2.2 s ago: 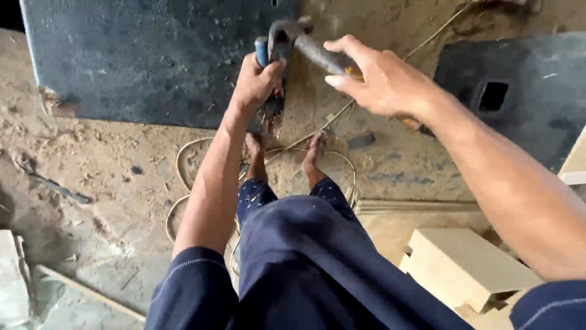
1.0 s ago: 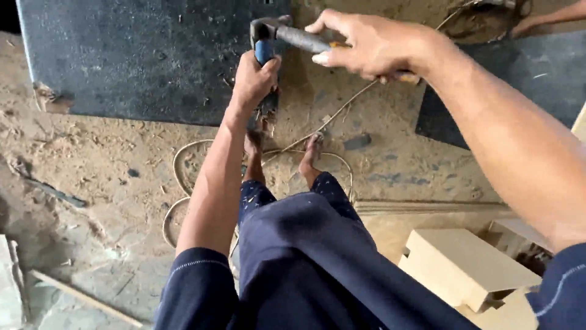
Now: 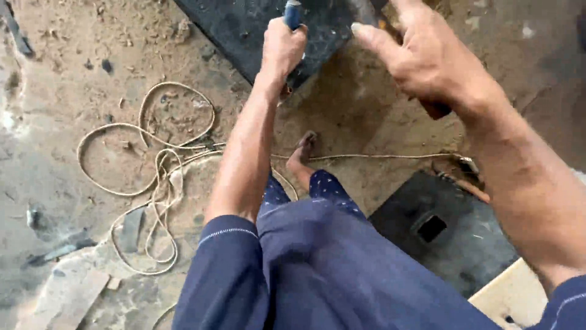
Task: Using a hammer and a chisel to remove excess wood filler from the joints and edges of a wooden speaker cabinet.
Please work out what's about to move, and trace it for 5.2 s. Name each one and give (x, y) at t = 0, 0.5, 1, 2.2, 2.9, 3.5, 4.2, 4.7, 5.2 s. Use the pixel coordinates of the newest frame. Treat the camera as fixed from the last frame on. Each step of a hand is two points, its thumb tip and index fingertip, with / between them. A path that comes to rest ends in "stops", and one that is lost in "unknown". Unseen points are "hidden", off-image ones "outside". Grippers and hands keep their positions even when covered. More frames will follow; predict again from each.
claw hammer: (380, 27) outside (355, 8) (434, 5) (384, 116) (436, 177) (364, 179) (396, 106) (418, 42)
blue-handled chisel: (289, 32) (297, 37) (291, 40) (321, 72) (319, 76) (295, 134) (304, 49) (313, 50) (310, 58)
left hand: (302, 29)/(296, 40) (305, 38)/(296, 42) (304, 42)/(295, 49) (332, 84)/(333, 85) (332, 84)/(328, 84) (305, 134)/(302, 138) (330, 46)/(318, 52) (332, 65)/(321, 67) (327, 66)/(316, 71)
right hand: (361, 26)/(375, 11) outside (360, 15)/outside (419, 15)/outside (385, 120)/(392, 105) (431, 178)/(440, 172) (362, 181)/(367, 172) (392, 108)/(398, 98) (405, 50)/(408, 39)

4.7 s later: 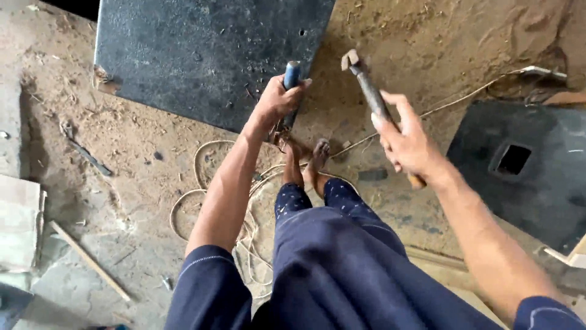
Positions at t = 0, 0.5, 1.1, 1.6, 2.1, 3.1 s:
claw hammer: (380, 112) (371, 47) (340, 46) (342, 83) (344, 26) (392, 102)
blue-handled chisel: (288, 90) (290, 96) (285, 104) (287, 106) (279, 104) (266, 153)
left hand: (311, 92)/(302, 98) (308, 95)/(301, 103) (299, 109)/(291, 117) (298, 102)/(291, 110) (298, 104)/(289, 111) (281, 142)/(272, 151)
right hand: (375, 119)/(380, 100) (360, 64)/(362, 46) (343, 68)/(334, 43) (343, 65)/(334, 42) (342, 59)/(337, 35) (391, 108)/(389, 90)

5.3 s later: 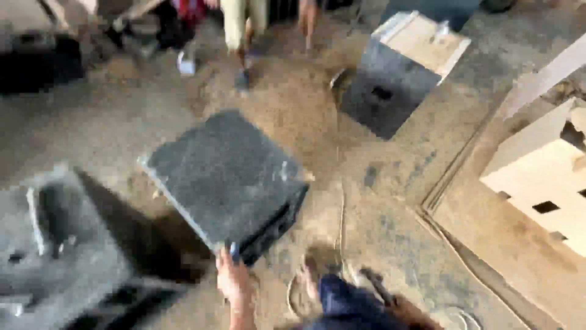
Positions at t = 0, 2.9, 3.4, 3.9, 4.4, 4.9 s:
claw hammer: (383, 291) hidden (406, 186) (309, 127) (225, 193) (220, 200)
blue-handled chisel: (234, 257) hidden outside (172, 245) (203, 231) (204, 237)

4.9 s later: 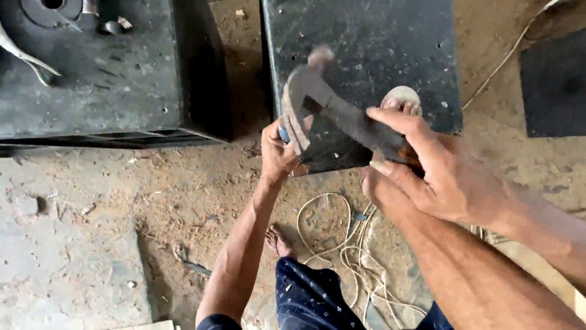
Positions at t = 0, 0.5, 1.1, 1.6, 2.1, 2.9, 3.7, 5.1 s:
claw hammer: (362, 128) (381, 102) (355, 111) (352, 146) (392, 113) (376, 105) (413, 113) (358, 152)
blue-handled chisel: (287, 139) (296, 141) (297, 139) (297, 148) (295, 119) (283, 116) (289, 136) hidden
left hand: (310, 130)/(295, 143) (315, 129)/(308, 140) (316, 130)/(303, 148) (321, 125)/(301, 139) (318, 95)/(297, 118) (300, 94)/(300, 108) (313, 116)/(308, 142) (330, 137)/(312, 151)
right hand: (386, 165)/(381, 119) (397, 153)/(389, 113) (384, 143)/(365, 100) (381, 144)/(371, 102) (391, 130)/(382, 93) (366, 105)/(365, 81) (407, 124)/(412, 85) (388, 163)/(366, 133)

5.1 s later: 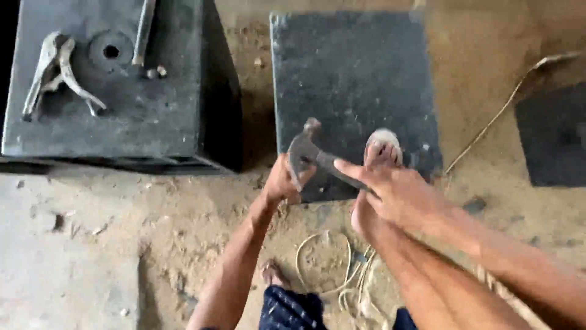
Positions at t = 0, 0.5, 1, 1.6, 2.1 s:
claw hammer: (341, 171) (386, 106) (382, 125) (376, 139) (394, 139)
blue-handled chisel: hidden (299, 156) (298, 137) (299, 134) (290, 146)
left hand: (318, 157)/(302, 168) (320, 154)/(309, 163) (322, 130)/(310, 146) (311, 123)/(309, 132) (306, 145)/(307, 134)
right hand: (368, 184)/(347, 155) (379, 141)/(375, 108) (382, 158)/(387, 113) (366, 156)/(377, 119) (383, 156)/(398, 120)

